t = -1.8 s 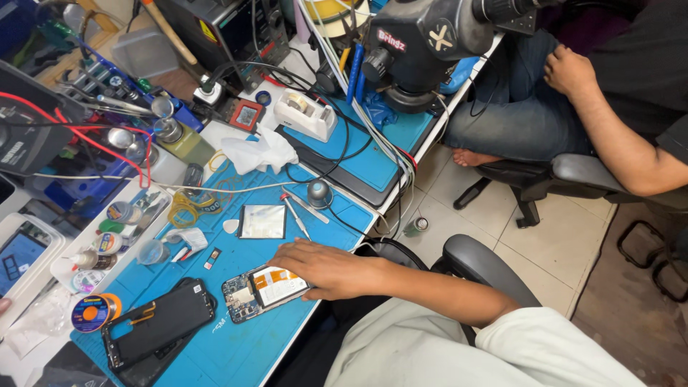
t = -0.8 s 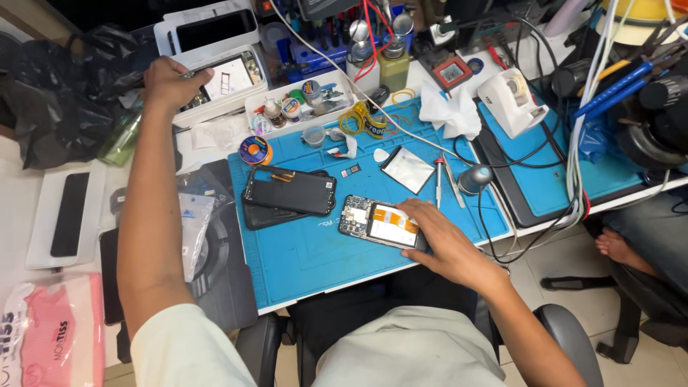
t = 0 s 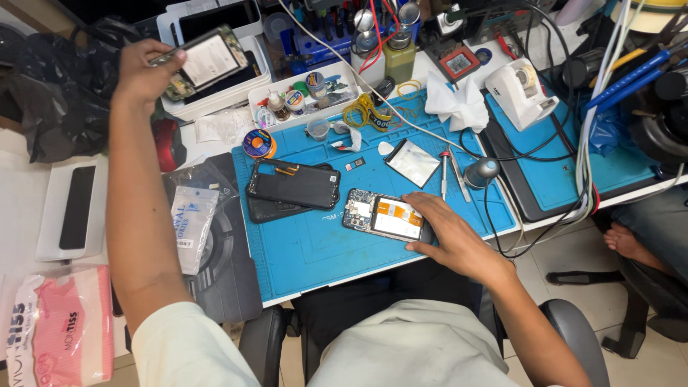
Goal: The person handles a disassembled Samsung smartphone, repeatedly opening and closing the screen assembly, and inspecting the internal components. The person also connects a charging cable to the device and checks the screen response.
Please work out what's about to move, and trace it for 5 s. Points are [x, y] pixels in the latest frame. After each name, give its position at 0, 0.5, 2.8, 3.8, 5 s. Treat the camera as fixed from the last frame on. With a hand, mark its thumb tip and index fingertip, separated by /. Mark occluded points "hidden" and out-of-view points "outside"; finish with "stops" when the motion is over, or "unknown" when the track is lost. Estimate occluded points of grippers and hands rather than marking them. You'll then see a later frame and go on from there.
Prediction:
disassembled Samsung phone with orange flex cable: [387, 216] [387, 216] [387, 216] [383, 223] [420, 189]
second opened phone with white battery label: [202, 63] [254, 53] hidden hidden hidden
white charging cable: [441, 241] [441, 241] [441, 241] hidden [456, 258]
left hand: [186, 54]/[177, 52] [199, 49]/[196, 54] [377, 244]/[385, 169] [357, 245]/[360, 168] [406, 171]/[398, 160]

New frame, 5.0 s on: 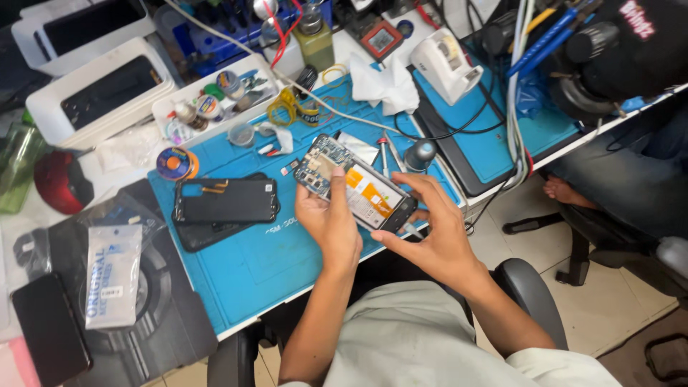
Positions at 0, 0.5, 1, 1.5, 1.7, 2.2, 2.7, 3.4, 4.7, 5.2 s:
disassembled Samsung phone with orange flex cable: [356, 185] [349, 186] [353, 184] [369, 205] [371, 212] [399, 210] [384, 169] [384, 170] [381, 162] [374, 163]
white charging cable: [415, 231] [405, 238] [408, 239] [434, 256] [439, 263] [434, 250] [428, 237] hidden [407, 235] [399, 235]
left hand: [337, 169]/[326, 159] [338, 166]/[327, 155] [343, 164]/[330, 145] [352, 176]/[369, 145] [358, 186]/[360, 188] [373, 190]/[383, 175] [372, 149]/[367, 137] [387, 162]/[361, 119] [371, 152]/[351, 121] [364, 148]/[339, 121]
right hand: [378, 233]/[395, 175] [394, 217]/[387, 183] [399, 216]/[393, 181] [419, 226]/[401, 195] [424, 234]/[400, 206] [431, 224]/[397, 209] [425, 208]/[428, 186] [418, 209]/[427, 196] [423, 188]/[421, 176] [413, 193]/[413, 181]

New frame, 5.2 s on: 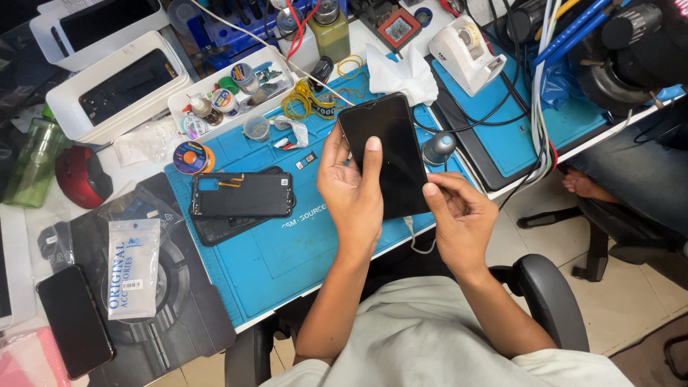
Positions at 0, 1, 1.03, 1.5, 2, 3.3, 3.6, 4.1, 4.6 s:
disassembled Samsung phone with orange flex cable: [387, 157] [378, 153] [378, 153] [379, 154] [390, 216] [420, 185] [416, 184] stops
white charging cable: [412, 230] [429, 210] [430, 210] [445, 221] [477, 227] hidden hidden hidden hidden
left hand: [377, 141]/[352, 113] [362, 136]/[341, 120] [362, 136]/[341, 120] [360, 136]/[344, 119] [369, 205]/[406, 147] [414, 188]/[428, 133] [411, 183]/[406, 128] [409, 182]/[400, 134] [413, 178]/[401, 135]
right hand: [426, 188]/[426, 176] [418, 203]/[432, 196] [418, 203]/[431, 196] [433, 207]/[448, 205] [505, 225]/[522, 206] [440, 220]/[448, 210] [443, 212]/[444, 202] [441, 207]/[441, 196] [442, 203]/[440, 194]

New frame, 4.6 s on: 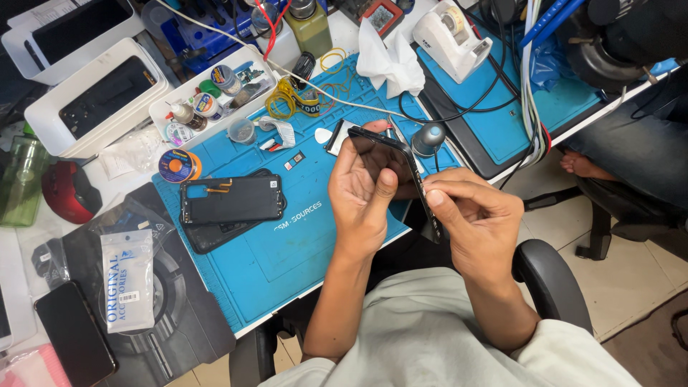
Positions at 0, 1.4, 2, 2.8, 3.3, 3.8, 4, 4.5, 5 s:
disassembled Samsung phone with orange flex cable: [398, 177] [457, 182] [418, 182] [378, 170] [347, 171] [299, 179] [286, 184] [279, 187] [286, 187]
left hand: [397, 173]/[384, 129] [463, 180]/[445, 131] [418, 178]/[404, 128] [378, 165]/[361, 124] [343, 162]/[326, 127] [287, 171]/[272, 139] [273, 176]/[258, 145] [266, 179]/[251, 151] [272, 178]/[256, 150]
right hand: [430, 196]/[428, 186] [483, 208]/[480, 199] [450, 202]/[449, 193] [414, 186]/[412, 176] [383, 181]/[381, 171] [336, 183]/[330, 174] [322, 185]/[317, 176] [315, 187]/[309, 179] [321, 187]/[316, 178]

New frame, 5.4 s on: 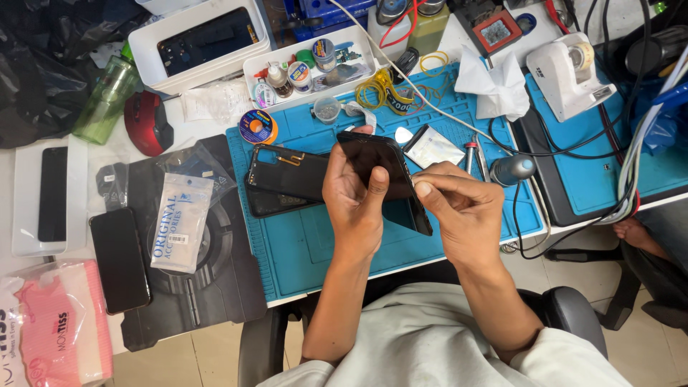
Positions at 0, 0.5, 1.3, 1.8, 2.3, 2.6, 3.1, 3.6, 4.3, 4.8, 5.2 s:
disassembled Samsung phone with orange flex cable: [385, 178] [391, 178] [402, 177] [411, 179] [413, 181] [416, 183] [426, 186] [434, 176] [438, 169] [429, 168] [408, 162]
left hand: [388, 167]/[368, 131] [394, 167]/[374, 130] [406, 166]/[386, 128] [417, 167]/[395, 130] [437, 176]/[402, 130] [437, 176]/[403, 130] [442, 174]/[417, 136] [405, 148]/[418, 141] [409, 146]/[425, 131] [402, 149]/[414, 128] [385, 153]/[395, 123]
right hand: [417, 188]/[415, 178] [424, 188]/[422, 180] [433, 189]/[433, 179] [442, 190]/[441, 180] [445, 191]/[442, 182] [445, 191]/[444, 182] [457, 197]/[456, 184] [465, 190]/[475, 168] [449, 167]/[456, 145] [443, 167]/[447, 148] [419, 185]/[436, 155]

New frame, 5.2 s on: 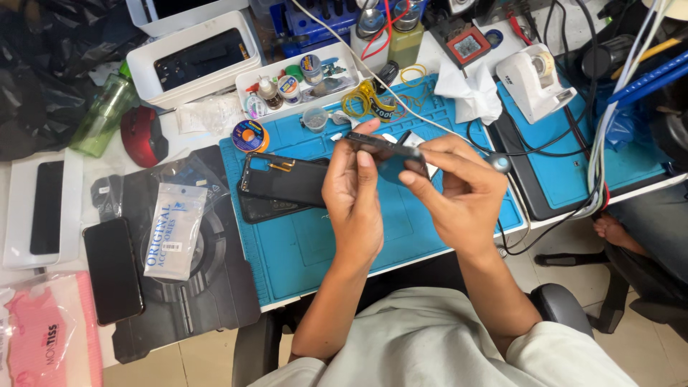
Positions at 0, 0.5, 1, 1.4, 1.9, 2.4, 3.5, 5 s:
disassembled Samsung phone with orange flex cable: [388, 159] [373, 188] [380, 199] [384, 185] [388, 184] [394, 187] [390, 186] [366, 187]
left hand: [366, 151]/[375, 124] [346, 161]/[383, 133] [344, 153]/[378, 121] [379, 177]/[370, 157] [383, 181]/[378, 160] [381, 187]/[379, 158] [381, 185]/[361, 146] [369, 177]/[358, 167]
right hand: [400, 181]/[413, 151] [398, 190]/[415, 163] [395, 190]/[395, 178] [402, 183]/[406, 176] [409, 168]/[408, 170] [415, 167]/[416, 174] [405, 172]/[410, 171] [381, 176]/[390, 177]

